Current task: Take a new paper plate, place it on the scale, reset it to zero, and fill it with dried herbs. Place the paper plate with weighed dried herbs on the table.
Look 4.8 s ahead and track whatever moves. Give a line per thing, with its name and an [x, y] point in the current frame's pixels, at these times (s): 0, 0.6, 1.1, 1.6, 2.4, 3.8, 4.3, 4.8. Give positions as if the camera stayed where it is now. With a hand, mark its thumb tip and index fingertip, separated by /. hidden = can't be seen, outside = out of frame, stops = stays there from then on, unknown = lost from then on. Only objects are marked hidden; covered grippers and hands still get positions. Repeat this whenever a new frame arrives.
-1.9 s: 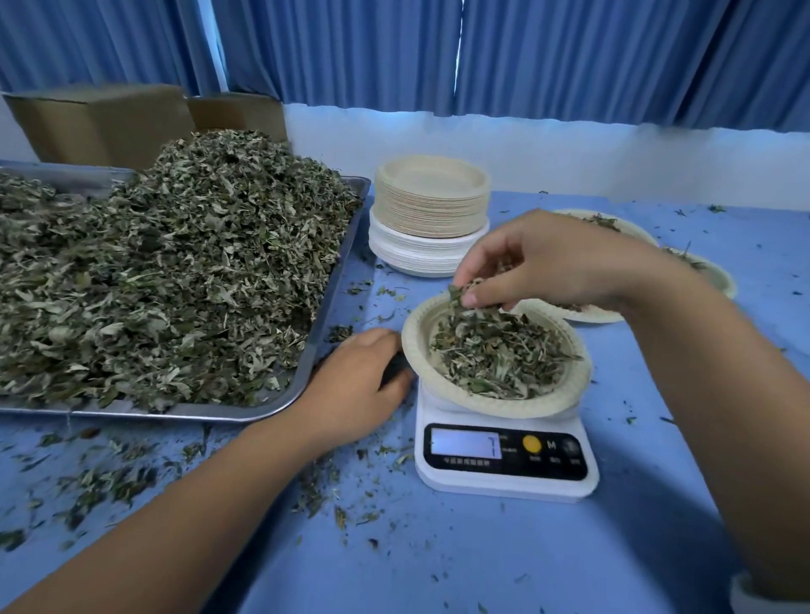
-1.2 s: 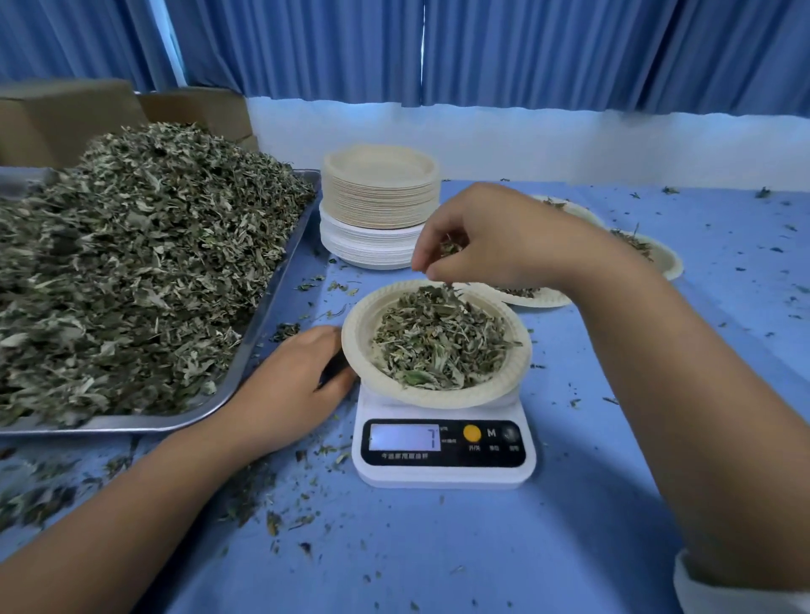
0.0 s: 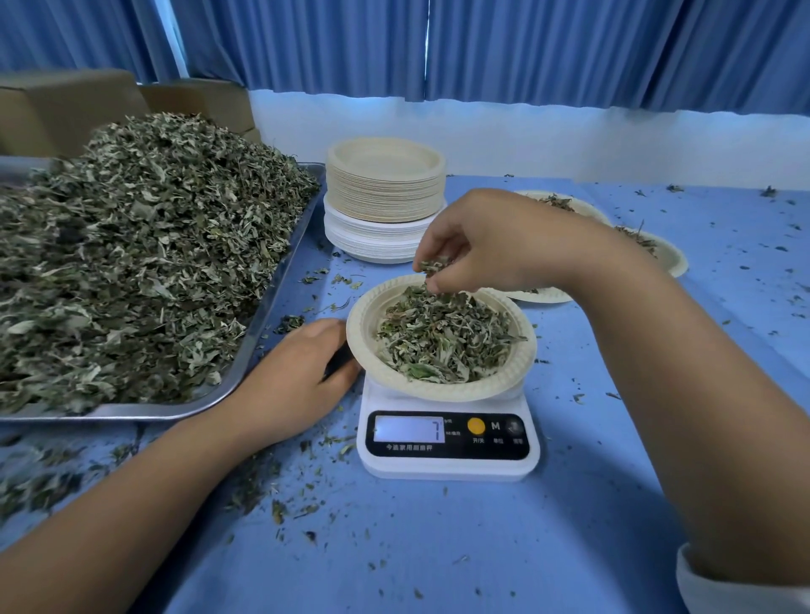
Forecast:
beige paper plate with dried herbs: [442, 338] [442, 338] [442, 338] [445, 333] [635, 322] [672, 330] stops
left hand: [364, 353]/[369, 336] [365, 351]/[371, 332] [345, 323]/[367, 315] [351, 305]/[338, 347] [539, 299]/[543, 327] [500, 253]/[499, 278] [378, 171]/[382, 168] [375, 168]/[393, 181]
right hand: [422, 285]/[414, 272] [423, 276]/[417, 266] [483, 272]/[477, 275] [511, 308]/[501, 303] [679, 302]/[673, 300] [530, 244]/[505, 246] [409, 174]/[404, 183] [407, 176]/[402, 190]

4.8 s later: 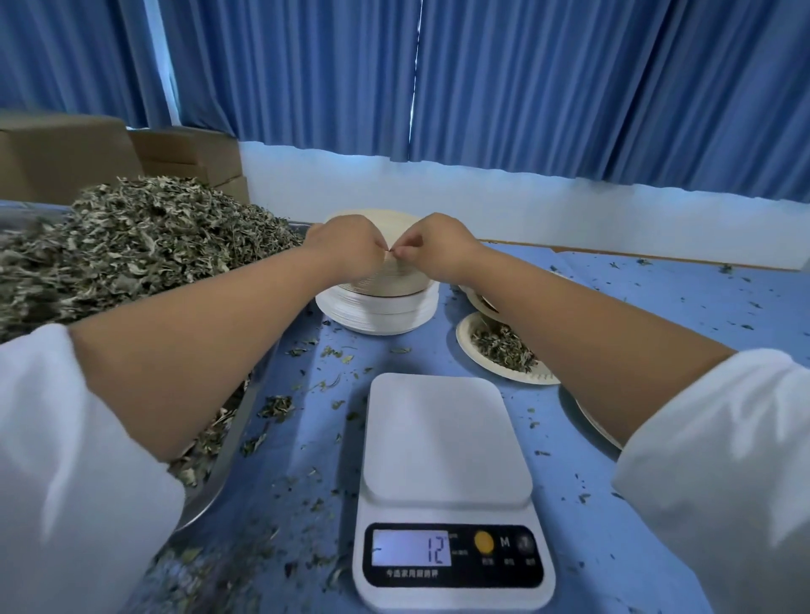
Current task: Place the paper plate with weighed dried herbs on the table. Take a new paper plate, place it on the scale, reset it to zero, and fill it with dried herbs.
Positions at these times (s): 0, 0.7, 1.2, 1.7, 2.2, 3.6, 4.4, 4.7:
beige paper plate: [383, 229] [386, 207] [438, 327] [451, 428] [452, 437] [437, 437] stops
left hand: [372, 244]/[388, 255] [377, 215]/[375, 242] [421, 390]/[439, 395] [433, 499]/[452, 492] [366, 427]/[403, 410] [230, 376]/[244, 376] [155, 397]/[159, 383] [177, 396]/[172, 387]
right hand: [403, 252]/[397, 264] [402, 228]/[396, 238] [487, 399]/[478, 379] [502, 503]/[490, 473] [529, 470]/[498, 419] [267, 372]/[256, 367] [181, 379]/[179, 376] [180, 350]/[183, 341]

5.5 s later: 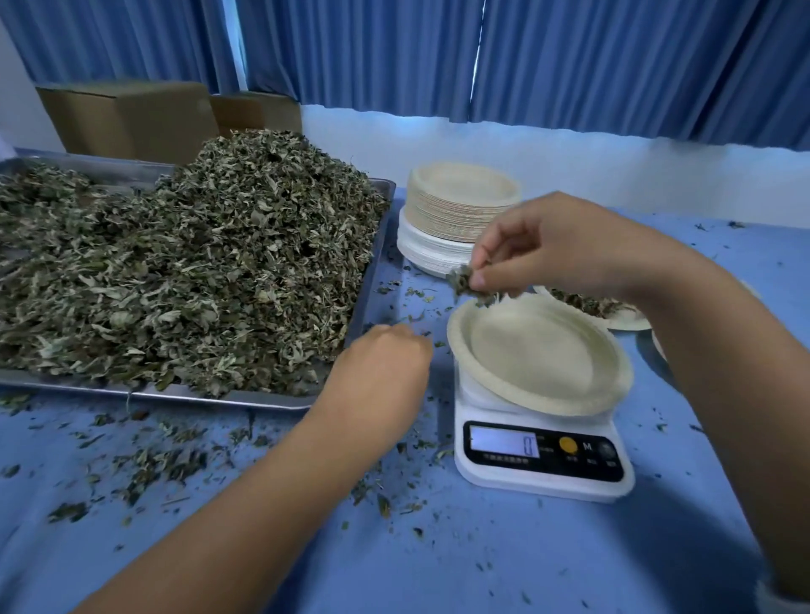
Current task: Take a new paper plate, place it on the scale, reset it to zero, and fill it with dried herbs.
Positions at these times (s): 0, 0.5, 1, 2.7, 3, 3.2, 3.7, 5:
pinch of dried herbs: [472, 284] [518, 356] [521, 348] stops
pinch of dried herbs: hidden hidden hidden hidden [289, 331] [272, 313] [383, 229] [558, 367]
left hand: [410, 350]/[411, 364] [426, 375]/[439, 349] [440, 368]/[444, 342] unknown
right hand: [471, 287]/[474, 277] [504, 347]/[504, 345] [497, 314]/[490, 310] [271, 366]/[265, 346] [286, 335]/[291, 321] [282, 316]/[286, 308] [380, 243]/[392, 251] [526, 366]/[520, 350]

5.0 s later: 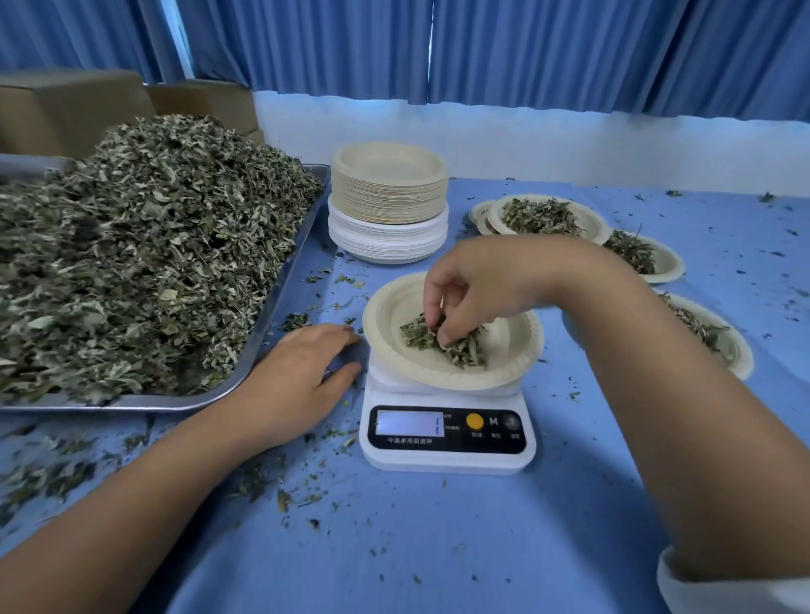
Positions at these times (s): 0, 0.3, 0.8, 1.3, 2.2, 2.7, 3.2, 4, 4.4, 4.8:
pinch of dried herbs: hidden hidden hidden hidden hidden [193, 309] [402, 255] [429, 311] hidden hidden
left hand: [362, 357]/[369, 325] [361, 358]/[367, 325] [361, 360]/[367, 327] [363, 359]/[367, 327] [360, 355]/[360, 338] [359, 356]/[355, 343] [363, 354]/[365, 322] stops
right hand: [432, 345]/[428, 330] [413, 299]/[414, 299] [417, 304]/[428, 293] [397, 266]/[386, 275] [225, 365]/[202, 320] [197, 327]/[196, 313] [391, 289]/[386, 273] [425, 302]/[416, 302] [418, 271]/[414, 276] [406, 272]/[403, 280]

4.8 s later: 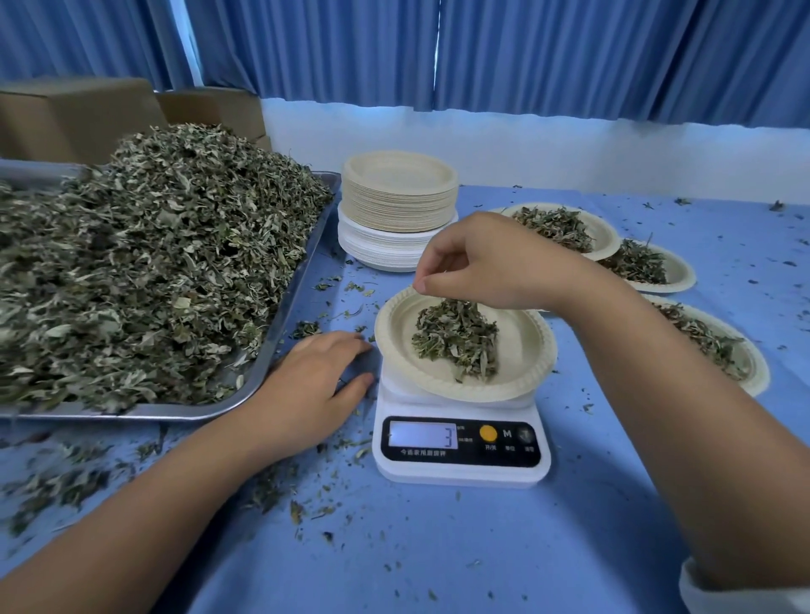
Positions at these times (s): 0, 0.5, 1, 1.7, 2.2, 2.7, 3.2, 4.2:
pinch of dried herbs: hidden hidden hidden [177, 340] [177, 274] [394, 259] [473, 314] hidden
left hand: [374, 369]/[377, 330] [372, 366]/[374, 340] [355, 356]/[347, 374] [355, 361]/[337, 382] [373, 365]/[370, 346] [373, 362]/[376, 331] [376, 366]/[379, 332] [374, 370]/[379, 333]
right hand: [419, 282]/[416, 290] [231, 298]/[220, 281] [206, 338]/[187, 279] [176, 353]/[159, 322] [189, 281]/[191, 274] [403, 267]/[404, 258] [459, 318]/[469, 309] [457, 290]/[454, 305]

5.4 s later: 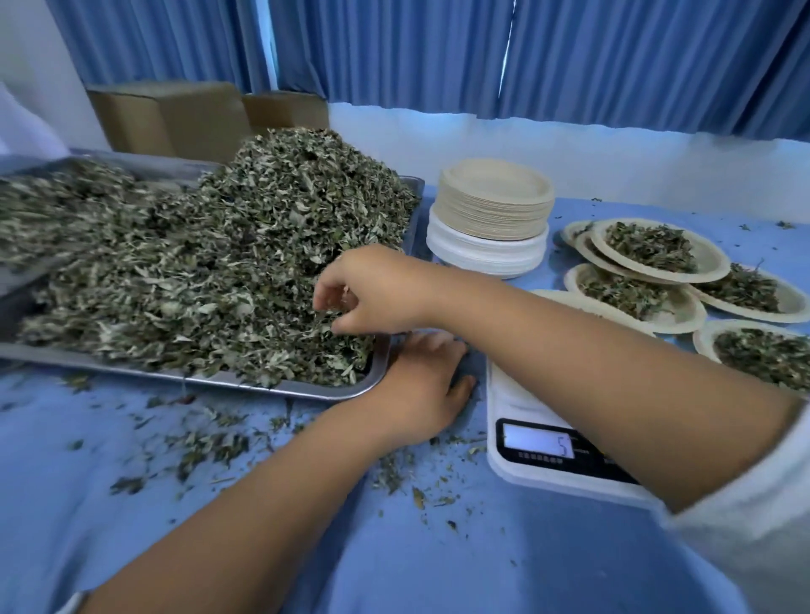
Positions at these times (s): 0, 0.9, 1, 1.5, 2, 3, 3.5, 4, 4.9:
pinch of dried herbs: hidden [326, 264] [326, 257] [518, 252] [536, 323] hidden hidden hidden hidden
pinch of dried herbs: hidden hidden hidden hidden hidden hidden hidden [327, 337] [537, 303]
left hand: [470, 369]/[459, 362] [472, 369]/[465, 338] [473, 367]/[465, 336] [475, 369]/[471, 336] [477, 374]/[476, 336] [476, 374]/[476, 337] [473, 372]/[466, 357] [463, 367]/[459, 371] [475, 373]/[471, 338]
right hand: [327, 326]/[313, 304] [330, 270]/[329, 266] [326, 265]/[328, 260] [521, 269]/[539, 261] [531, 304]/[536, 299] [526, 295]/[522, 308] [358, 318]/[347, 319] [326, 340]/[316, 324] [524, 316]/[527, 305]

